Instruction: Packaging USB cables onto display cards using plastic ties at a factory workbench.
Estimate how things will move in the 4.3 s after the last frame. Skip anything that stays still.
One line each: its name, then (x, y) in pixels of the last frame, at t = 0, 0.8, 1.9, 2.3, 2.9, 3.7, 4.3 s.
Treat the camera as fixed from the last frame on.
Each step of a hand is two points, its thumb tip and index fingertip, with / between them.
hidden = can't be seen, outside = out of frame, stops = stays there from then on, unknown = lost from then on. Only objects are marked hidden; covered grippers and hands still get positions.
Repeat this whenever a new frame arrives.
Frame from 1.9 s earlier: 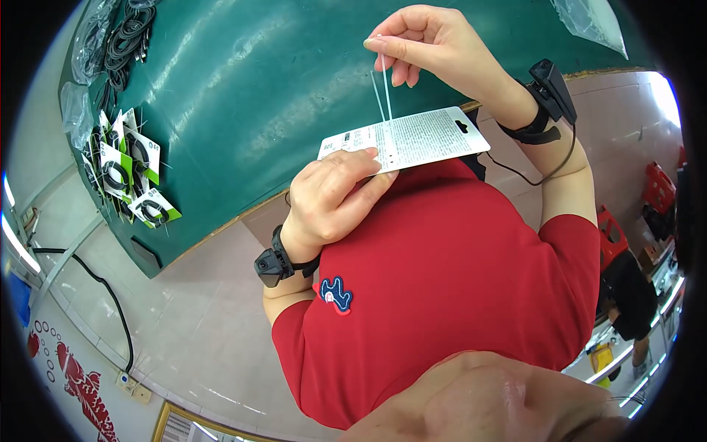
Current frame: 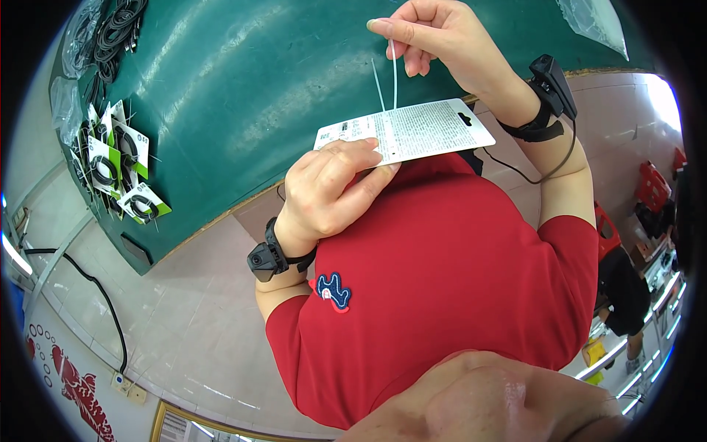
green and white display card with coiled black USB cable: (404, 134) (404, 134) (404, 132) (405, 136) (403, 135) (401, 144) (414, 150)
white plastic zip tie: (394, 75) (392, 79) (387, 88) (399, 191) (403, 199) (398, 208) (353, 77)
left hand: (381, 172)/(384, 167) (383, 171)/(383, 167) (378, 169)/(378, 165) (374, 166)/(376, 160) (376, 168)/(376, 162) (375, 167)/(373, 163) (379, 125)/(374, 113)
right hand: (377, 23)/(387, 40) (372, 29)/(384, 45) (363, 54)/(383, 64) (369, 111)/(391, 118) (382, 116)/(383, 120) (400, 135)/(393, 131) (384, 92)/(376, 81)

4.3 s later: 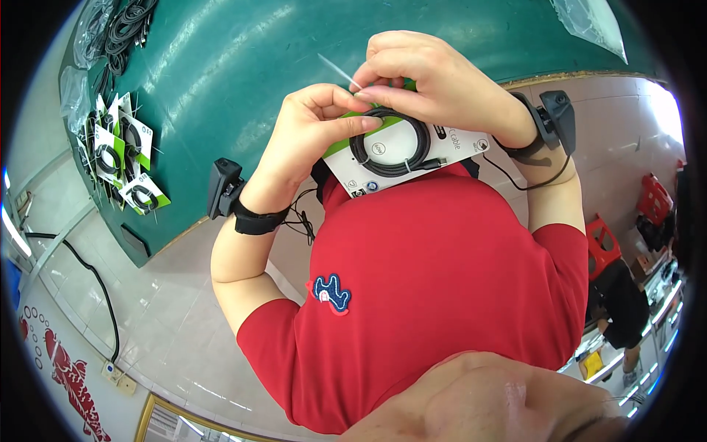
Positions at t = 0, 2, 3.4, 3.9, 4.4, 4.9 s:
green and white display card with coiled black USB cable: (402, 146) hidden (385, 97) (389, 66) (326, 68) (263, 117)
white plastic zip tie: (344, 74) (364, 107) (326, 89) (307, 70) (290, 79) (302, 100)
right hand: (373, 88)/(366, 78) (388, 104)/(380, 91) (437, 38)/(425, 10) (372, 93)/(348, 37) (370, 79)/(358, 61) (324, 98)/(330, 89)

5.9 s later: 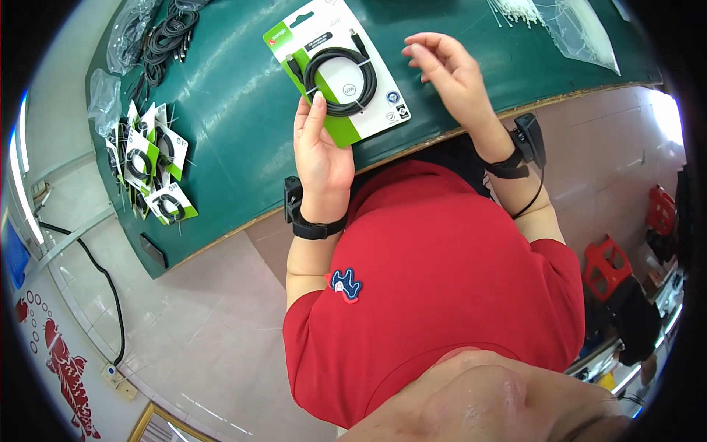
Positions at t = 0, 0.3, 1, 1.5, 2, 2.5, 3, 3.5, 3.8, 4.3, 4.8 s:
green and white display card with coiled black USB cable: (337, 71) (356, 77) (371, 86) (365, 84) (363, 82) (359, 83) (356, 91) (358, 91) (355, 123) (360, 130) (405, 174)
white plastic zip tie: (313, 90) (339, 88) (363, 111) (359, 109) (357, 106) (351, 118) (341, 126) (345, 128) (345, 118) (344, 101) (350, 117)
white plastic zip tie: hidden hidden hidden hidden hidden hidden hidden hidden hidden (493, 4) (472, 10)
left hand: (321, 98)/(320, 81) (343, 97)/(341, 81) (368, 115)/(364, 94) (369, 113)/(366, 94) (366, 110)/(361, 92) (379, 128)/(363, 99) (366, 138)/(350, 106) (369, 139)/(353, 107) (372, 151)/(359, 123) (373, 152)/(360, 125) (386, 160)/(384, 139)
right hand: (406, 68)/(403, 42) (387, 107)/(379, 88) (391, 83)/(380, 64) (388, 90)/(377, 74) (405, 121)/(394, 111) (412, 101)/(409, 81) (441, 62)/(437, 49) (501, 22)/(503, 19) (506, 26)/(509, 24) (508, 25)/(512, 23) (507, 38)/(505, 35)

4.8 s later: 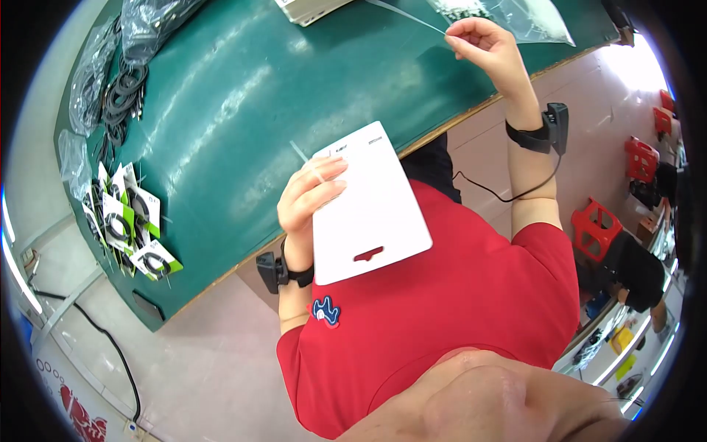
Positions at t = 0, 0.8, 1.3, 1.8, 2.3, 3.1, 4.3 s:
green and white display card with coiled black USB cable: (368, 203) (388, 197) (384, 204) (384, 210) (364, 199) (365, 196) (274, 162)
white plastic zip tie: (305, 158) (323, 157) (337, 175) (337, 181) (326, 175) (331, 164) hidden
white plastic zip tie: (411, 18) (363, 146) (372, 101) (356, 105) (350, 107) (344, 114) (365, 115)
left hand: (348, 192)/(340, 174) (365, 189)/(360, 175) (366, 202)/(370, 196) (367, 209)/(370, 203) (360, 194)/(346, 190) (359, 188)/(347, 186) (293, 177)/(280, 153)
right hand: (451, 40)/(448, 36) (373, 145)/(363, 140) (372, 53)/(370, 58) (350, 62)/(348, 64) (348, 69)/(346, 69) (341, 74)/(340, 72) (361, 101)/(354, 102)

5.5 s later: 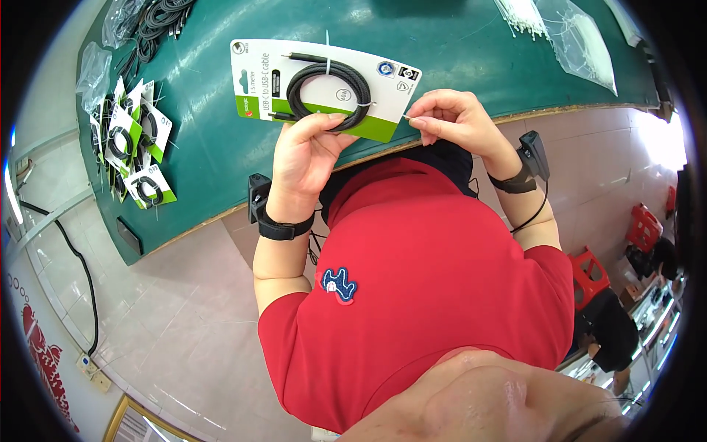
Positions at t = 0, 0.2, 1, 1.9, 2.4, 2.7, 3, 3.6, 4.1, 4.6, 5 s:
green and white display card with coiled black USB cable: (320, 88) (330, 87) (363, 100) (351, 87) (326, 72) (359, 96) (352, 81) (353, 75) (354, 82) (355, 86) (350, 89)
white plastic zip tie: hidden hidden (341, 122) (342, 116) (329, 115) (320, 86) (317, 85) (344, 100) (348, 103) (343, 105) (342, 110)
white plastic zip tie: (405, 117) (376, 102) (392, 107) (387, 105) (389, 126) (410, 116) (406, 138) (412, 107) (414, 103) (401, 88) (397, 89)
left hand: (330, 116)/(337, 89) (338, 115)/(343, 88) (364, 120)/(366, 93) (373, 121)/(372, 91) (360, 114)/(361, 95) (375, 126)/(369, 99) (373, 123)/(366, 99) (370, 98)/(374, 80) (373, 100)/(378, 83) (364, 98)/(375, 83) (357, 103)/(372, 89)
right hand: (415, 124)/(409, 121) (417, 123)/(411, 118) (418, 122)/(401, 107) (391, 103)/(394, 99) (414, 130)/(408, 133) (410, 105)/(403, 130) (402, 122)/(398, 129) (417, 115)/(409, 112) (419, 112)/(414, 108) (416, 99)/(413, 93) (412, 102)/(410, 96)

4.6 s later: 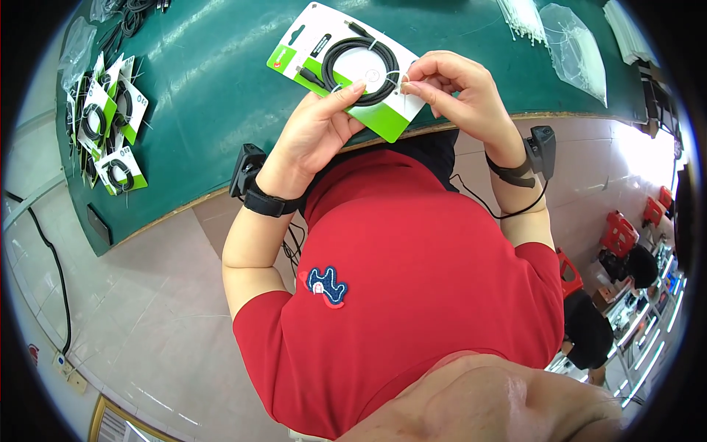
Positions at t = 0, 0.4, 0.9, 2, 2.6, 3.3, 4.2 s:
left hand: (358, 82)/(370, 69) (351, 87)/(366, 75) (342, 92)/(363, 80) (343, 91)/(366, 85) (340, 89)/(366, 83) (343, 92)/(363, 76) (340, 94)/(356, 74)
right hand: (413, 88)/(410, 82) (408, 91)/(407, 85) (405, 95)/(405, 87) (403, 99)/(403, 89) (406, 89)/(405, 82) stops

